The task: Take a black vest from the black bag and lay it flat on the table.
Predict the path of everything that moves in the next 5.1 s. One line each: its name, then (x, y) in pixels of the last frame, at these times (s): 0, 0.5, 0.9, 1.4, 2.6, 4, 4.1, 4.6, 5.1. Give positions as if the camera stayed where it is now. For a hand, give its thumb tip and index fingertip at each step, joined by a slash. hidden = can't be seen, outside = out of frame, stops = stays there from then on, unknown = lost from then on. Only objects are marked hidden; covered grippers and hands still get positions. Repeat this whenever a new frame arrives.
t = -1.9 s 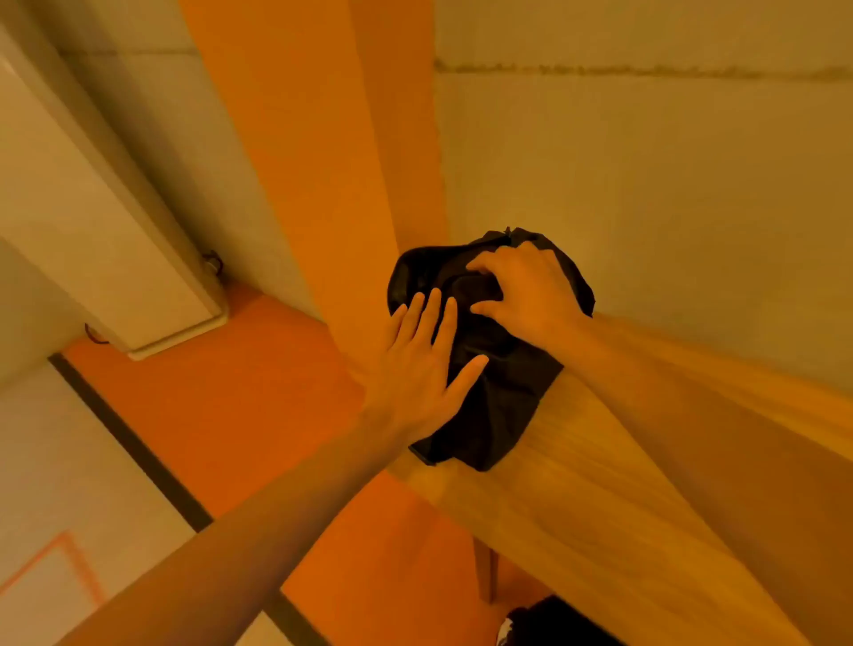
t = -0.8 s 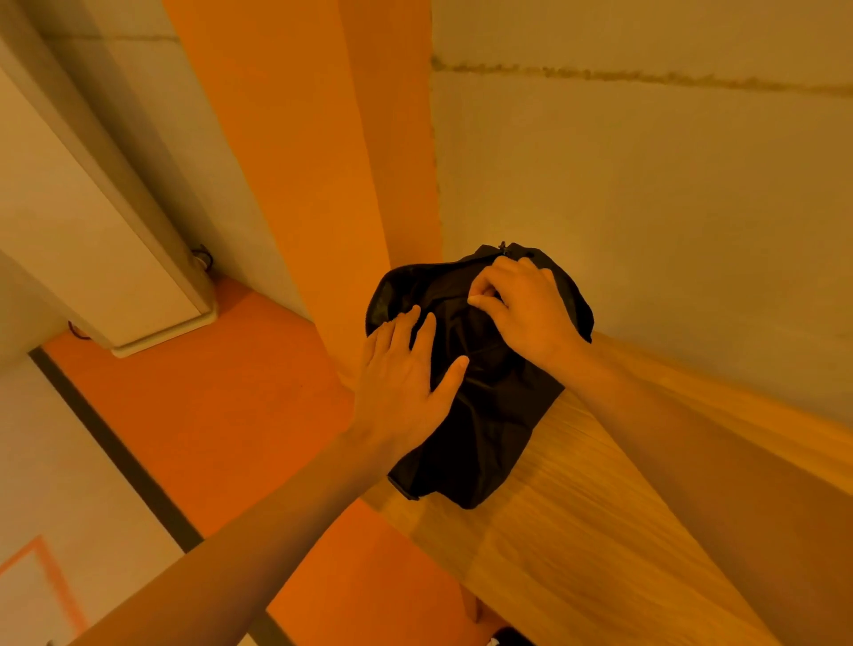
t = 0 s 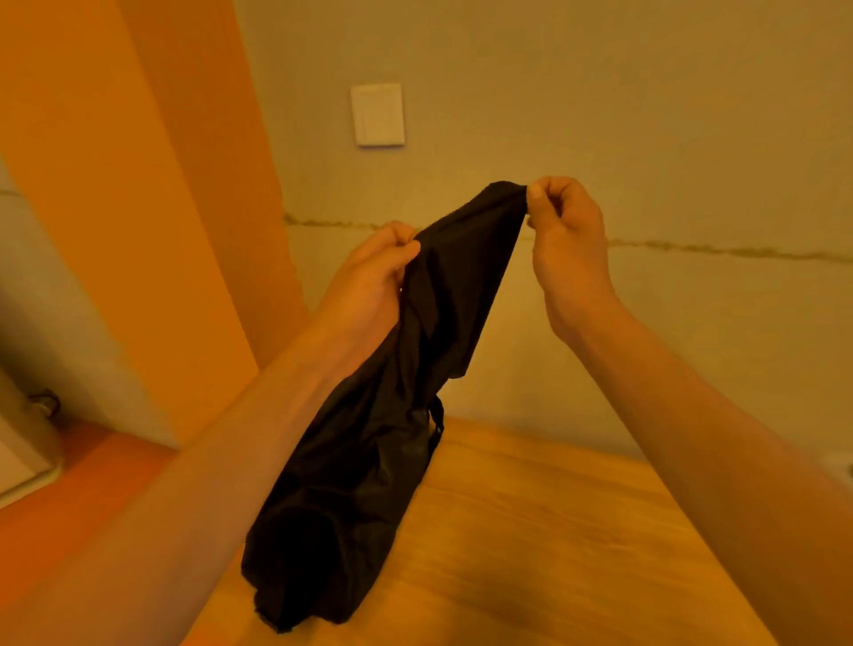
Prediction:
black sleeveless vest: (446, 300) (672, 367) (756, 388) (805, 527) (649, 629) (640, 544) (647, 547) (663, 528) outside
left hand: (418, 252)/(416, 261) (637, 67)/(647, 94) (614, 132)/(601, 146) (804, 327)/(798, 324) (677, 379)/(686, 379) (505, 335)/(486, 299) (517, 299)/(487, 304) (487, 274)/(465, 234) (538, 308)/(535, 327)
right hand: (535, 189)/(523, 196) (700, 246)/(668, 238) (845, 271)/outside (783, 269)/(771, 306) (755, 309)/(772, 334) (840, 459)/(818, 451) outside/(837, 425) outside outside

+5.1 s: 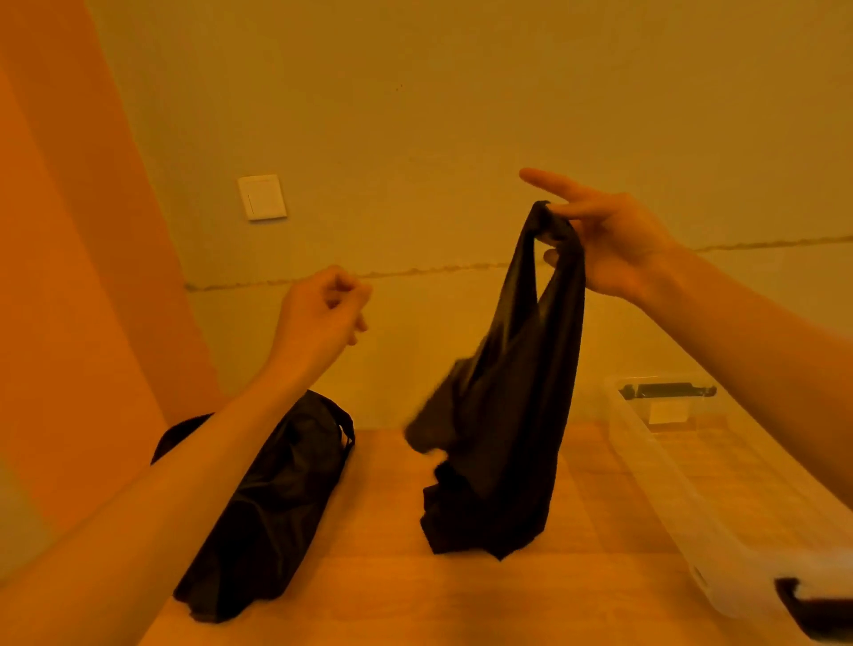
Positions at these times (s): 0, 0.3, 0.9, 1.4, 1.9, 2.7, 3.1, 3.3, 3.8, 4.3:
black sleeveless vest: (507, 413) (518, 447) (479, 415) (451, 424) (436, 438) (437, 425) (445, 426) (456, 438) (464, 413) (454, 404)
left hand: (364, 282)/(367, 295) (493, 249)/(521, 269) (424, 251)/(406, 221) (383, 255)/(377, 214) (371, 275)/(369, 235) (372, 277)/(376, 239) (328, 307)/(336, 276) (340, 340)/(349, 310) (360, 342)/(362, 290) (351, 323)/(348, 266)
right hand: (544, 214)/(518, 175) (501, 252)/(471, 239) (507, 355)/(531, 411) (455, 393)/(470, 426) (433, 413)/(451, 439) (441, 439)/(451, 445) (546, 375)/(536, 386) (563, 356)/(548, 350) (567, 317)/(552, 314) (552, 316)/(552, 310)

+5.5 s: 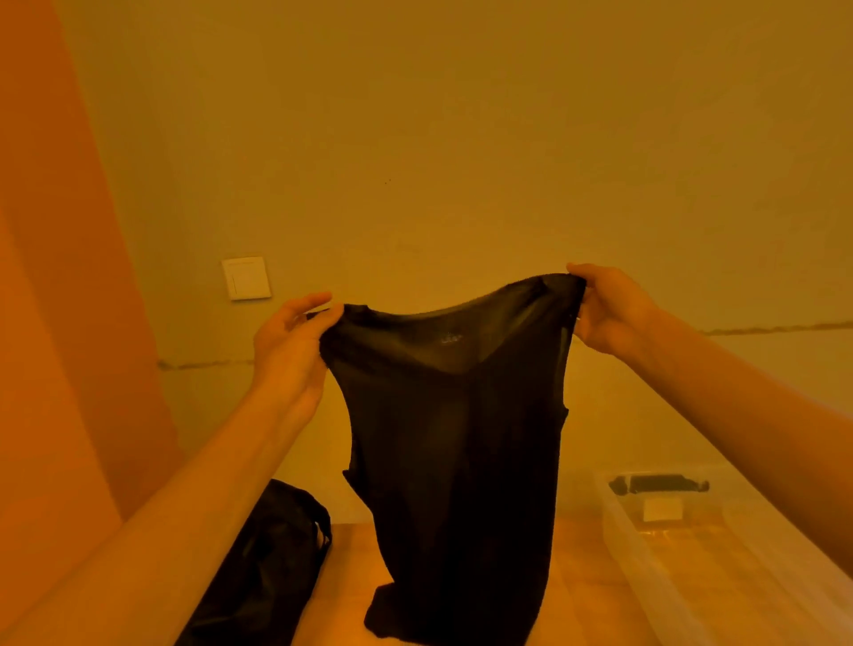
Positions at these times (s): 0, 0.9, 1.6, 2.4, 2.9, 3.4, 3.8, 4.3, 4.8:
black sleeveless vest: (456, 466) (440, 425) (461, 426) (428, 454) (454, 576) (453, 617) (456, 614) (451, 630) outside
left hand: (340, 303)/(333, 292) (303, 189)/(289, 175) (305, 199)/(306, 197) (142, 53)/(127, 77) (344, 379)/(338, 389) (380, 454)/(375, 461) (378, 457)/(374, 463) (419, 564)/(397, 531) (404, 601)/(375, 568)
right hand: (558, 271)/(555, 278) (563, 155)/(560, 147) (573, 140)/(569, 147) (677, 14)/(655, 46) (520, 349)/(517, 361) (504, 440)/(505, 448) (504, 448)/(506, 457) (475, 561)/(487, 532) (499, 581)/(514, 549)

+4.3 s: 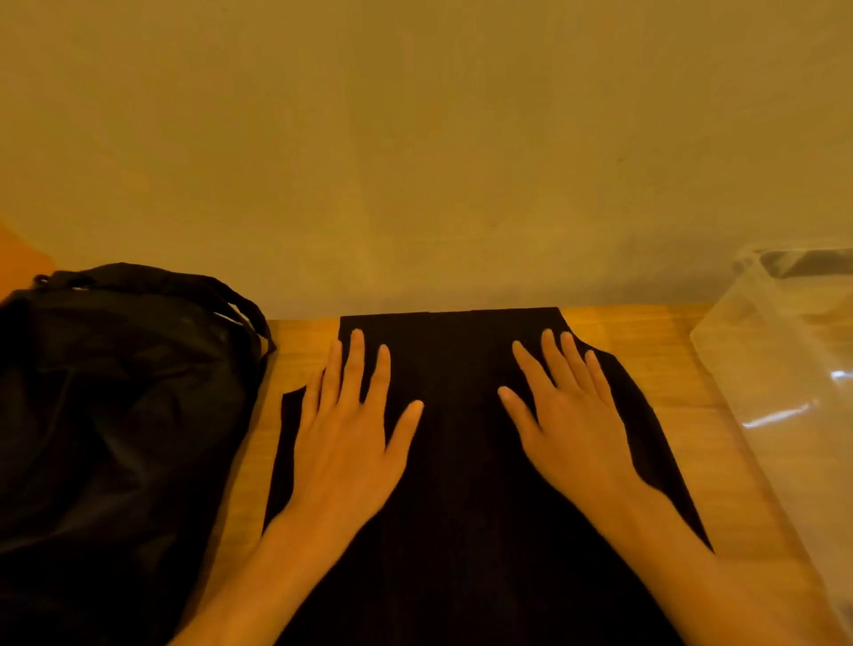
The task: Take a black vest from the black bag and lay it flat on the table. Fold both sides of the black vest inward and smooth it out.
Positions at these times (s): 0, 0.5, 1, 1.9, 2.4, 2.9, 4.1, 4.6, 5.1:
black sleeveless vest: (467, 480) (479, 538) (485, 542) (493, 612) (501, 643) outside outside outside outside
left hand: (415, 396)/(376, 341) (393, 448)/(345, 389) (396, 483)/(346, 412) outside outside outside outside unknown
right hand: (503, 385)/(521, 337) (542, 414)/(562, 361) (570, 429)/(590, 371) outside outside outside outside outside outside

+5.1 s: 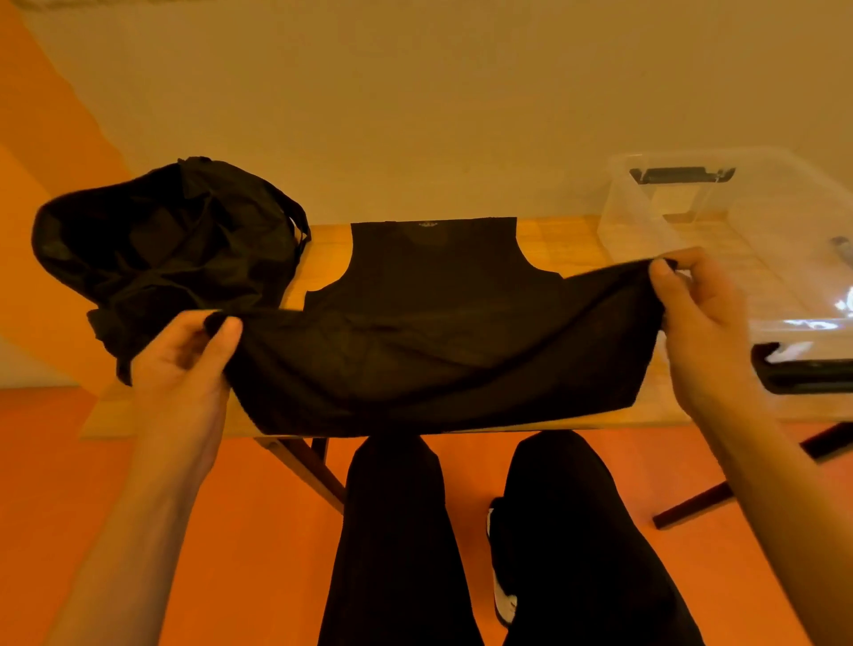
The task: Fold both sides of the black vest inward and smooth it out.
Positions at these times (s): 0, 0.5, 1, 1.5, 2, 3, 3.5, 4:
black sleeveless vest: (440, 340) (442, 312) (451, 312) (447, 311) (447, 309) (447, 333) (440, 337) (442, 344)
left hand: (236, 316)/(246, 314) (301, 244)/(296, 251) (319, 238)/(305, 240) (315, 239)/(301, 241) (324, 236)/(311, 236) (387, 373)/(352, 326) (390, 355)/(356, 314) (388, 313)/(360, 276)
right hand: (662, 259)/(652, 268) (568, 228)/(566, 242) (552, 221)/(557, 237) (550, 224)/(555, 239) (545, 221)/(556, 231) (522, 368)/(537, 322) (511, 337)/(525, 292) (488, 301)/(504, 267)

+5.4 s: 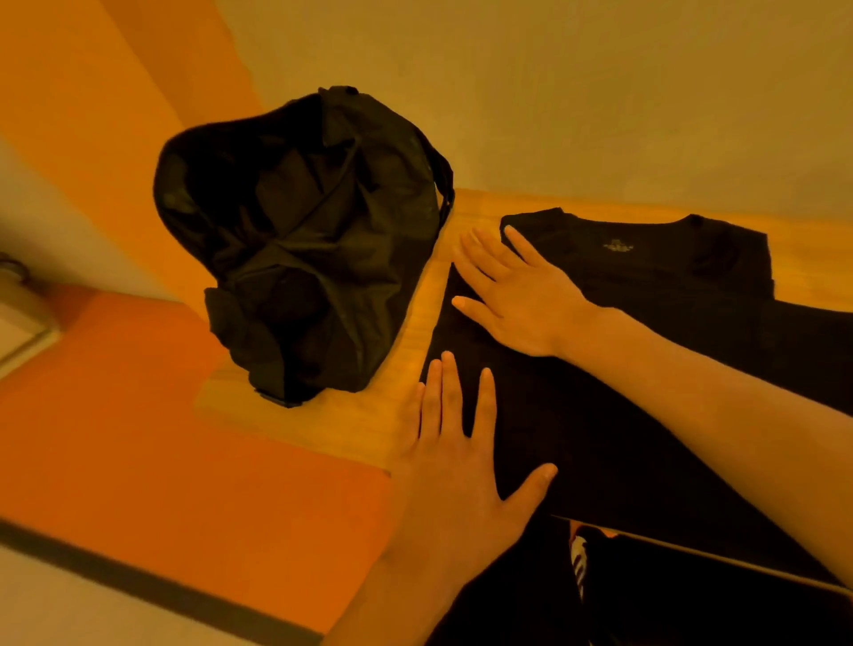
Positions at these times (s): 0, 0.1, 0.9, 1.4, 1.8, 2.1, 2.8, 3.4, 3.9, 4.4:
left hand: (552, 457)/(486, 366) (551, 455)/(485, 366) (544, 481)/(483, 391) (554, 463)/(490, 363) (771, 358)/(780, 307) (844, 391)/outside (829, 356)/(811, 287) (589, 318)/(549, 253) (521, 212)/(509, 203) (537, 203)/(535, 198)
right hand: (458, 295)/(457, 246) (448, 297)/(448, 250) (438, 272)/(447, 232) (541, 295)/(543, 246) (829, 456)/(852, 386) (842, 469)/outside (852, 434)/outside (697, 308)/(730, 264) (736, 215)/(744, 212) (722, 219)/(728, 220)

